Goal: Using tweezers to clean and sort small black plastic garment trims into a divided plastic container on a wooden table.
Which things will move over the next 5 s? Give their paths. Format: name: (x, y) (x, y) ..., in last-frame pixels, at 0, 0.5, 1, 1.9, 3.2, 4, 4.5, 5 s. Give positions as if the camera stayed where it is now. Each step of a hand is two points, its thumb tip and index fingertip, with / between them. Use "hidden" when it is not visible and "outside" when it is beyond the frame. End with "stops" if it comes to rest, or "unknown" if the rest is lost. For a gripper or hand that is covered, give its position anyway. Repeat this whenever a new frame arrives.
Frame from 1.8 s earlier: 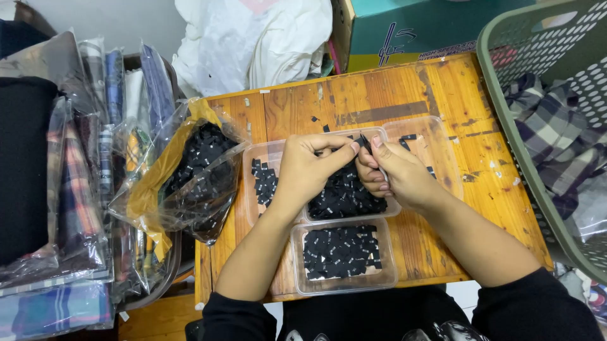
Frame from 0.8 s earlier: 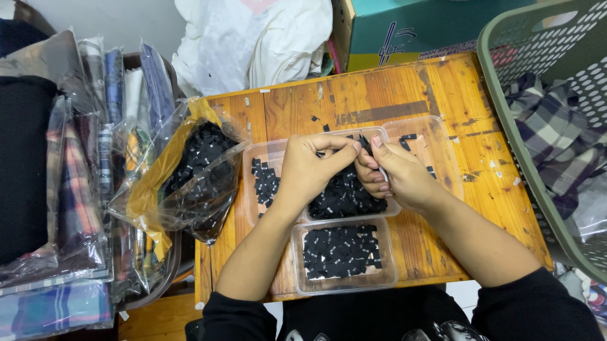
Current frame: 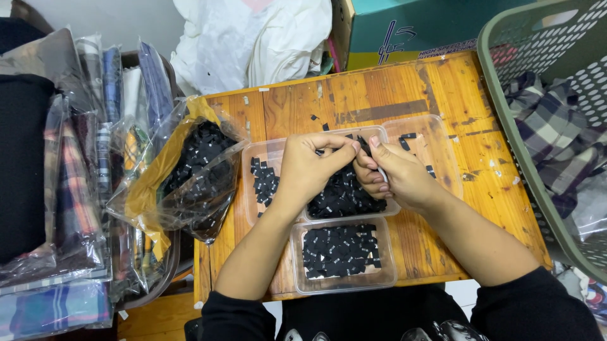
black thread snips: (371, 154) (369, 155) (367, 154) (367, 153) (378, 148) (399, 131) (360, 214) (395, 156)
left hand: (358, 145)/(360, 139) (358, 150)/(358, 142) (360, 149)/(360, 143) (360, 149)/(360, 143) (354, 146)/(358, 139) (351, 165)/(359, 158) (302, 153)/(315, 134) (333, 167)/(334, 133)
right hand: (373, 133)/(370, 165) (371, 133)/(372, 165) (369, 134)/(372, 167) (371, 134)/(373, 168) (384, 123)/(369, 159) (374, 138)/(370, 134) (342, 232)/(350, 238) (363, 163)/(354, 155)

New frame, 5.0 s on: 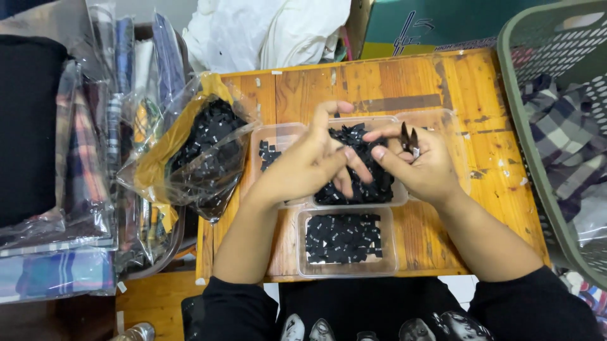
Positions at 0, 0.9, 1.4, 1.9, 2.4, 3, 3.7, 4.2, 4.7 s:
black thread snips: (411, 145) (402, 160) (367, 158) (375, 153) (383, 145) (384, 146) (384, 150) (388, 189) (393, 152)
small black fabric label: hidden (365, 170) (353, 162) (355, 164) (362, 160) (363, 157) (361, 163) (365, 217) hidden
left hand: (349, 151)/(353, 117) (365, 172)/(367, 173) (351, 163)/(357, 166) (353, 165)/(359, 166) (357, 172)/(359, 167) (352, 162)/(360, 166) (349, 164)/(357, 166) (332, 154)/(341, 149) (331, 158)/(331, 152)
right hand: (377, 150)/(369, 142) (407, 143)/(380, 150) (369, 147)/(358, 172) (352, 160)/(351, 159) (366, 149)/(363, 153) (365, 153)/(365, 154) (365, 159)/(360, 157) (368, 217)/(367, 212) (365, 159)/(365, 158)

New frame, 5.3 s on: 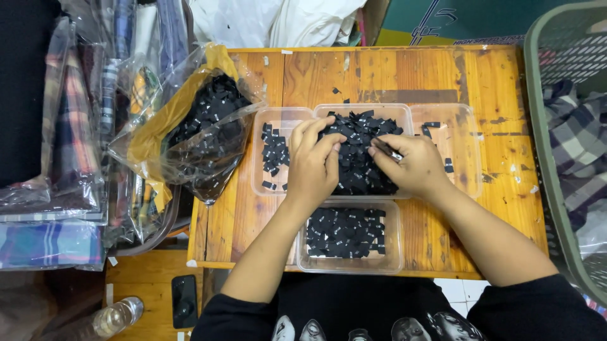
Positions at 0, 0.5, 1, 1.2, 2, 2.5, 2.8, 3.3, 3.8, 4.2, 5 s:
black thread snips: (389, 151) (391, 150) (385, 156) (384, 158) (393, 155) (390, 154) (397, 152) (399, 145) (377, 154) (371, 158) (370, 158)
left hand: (335, 143)/(343, 141) (360, 155)/(355, 153) (363, 155)/(361, 136) (362, 157)/(359, 153) (365, 163)/(360, 163) (361, 159)/(362, 148) (358, 157)/(361, 160) (360, 158)/(359, 160) (355, 154)/(353, 150) (362, 158)/(361, 155) (361, 157)/(360, 154)
right hand: (372, 152)/(370, 148) (377, 148)/(371, 150) (370, 157)/(368, 158) (369, 161)/(368, 157) (371, 156)/(368, 155) (374, 154)/(369, 157) (379, 147)/(369, 147) (381, 138)/(372, 142) (381, 142)/(367, 162) (376, 148)/(367, 174) (373, 146)/(372, 175)

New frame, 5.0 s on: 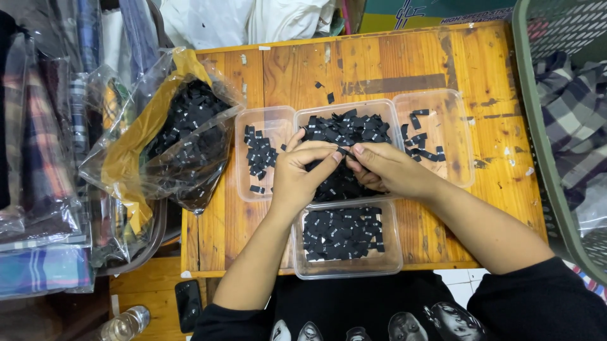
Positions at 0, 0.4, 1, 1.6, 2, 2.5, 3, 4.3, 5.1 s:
black thread snips: (354, 156) (353, 156) (353, 156) (353, 155) (353, 155) (353, 156) (352, 156) (371, 144) (368, 154)
right hand: (356, 144)/(358, 174) (355, 144)/(358, 173) (354, 144)/(359, 173) (356, 144)/(359, 172) (354, 144)/(359, 172) (354, 145)/(359, 174) (353, 144)/(359, 173) (355, 155)/(353, 153) (346, 165)/(344, 167)

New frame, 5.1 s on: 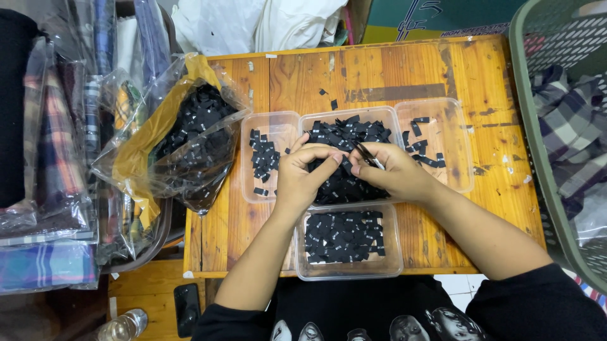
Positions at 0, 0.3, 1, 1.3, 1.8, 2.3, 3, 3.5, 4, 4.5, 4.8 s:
black thread snips: (370, 157) (370, 156) (367, 159) (367, 159) (371, 155) (375, 151) (364, 161) (357, 162) stops
small black fabric label: (344, 154) (342, 152) (341, 153) (340, 151) (348, 161) (353, 165) (343, 158) (346, 158) stops
left hand: (345, 157)/(343, 155) (335, 150)/(339, 152) (343, 161)/(337, 144) (341, 158)/(336, 141) (351, 164)/(345, 158) (357, 171)/(351, 169) (344, 160)/(343, 167) (348, 164)/(344, 169) stops
right hand: (349, 167)/(347, 169) (351, 168)/(349, 168) (348, 174)/(346, 174) (350, 174)/(347, 175) (350, 166)/(347, 164) (351, 161)/(349, 159) (364, 145)/(353, 177) (359, 150)/(359, 182) stops

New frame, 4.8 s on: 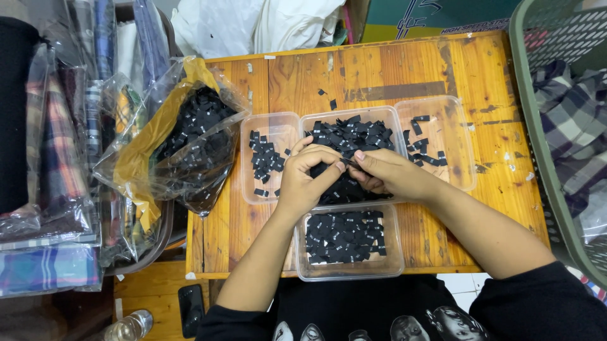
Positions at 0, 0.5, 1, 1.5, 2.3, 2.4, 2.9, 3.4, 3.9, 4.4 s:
black thread snips: (354, 164) (354, 164) (353, 164) (353, 164) (353, 164) (352, 164) (360, 160) (374, 150) (374, 140) (373, 139)
right hand: (355, 151)/(361, 183) (353, 151)/(362, 183) (353, 153)/(364, 182) (353, 152)/(364, 182) (352, 153)/(364, 182) (352, 153)/(364, 181) (359, 145)/(363, 176) (354, 155)/(352, 155) (361, 145)/(358, 150) (361, 144)/(354, 149)

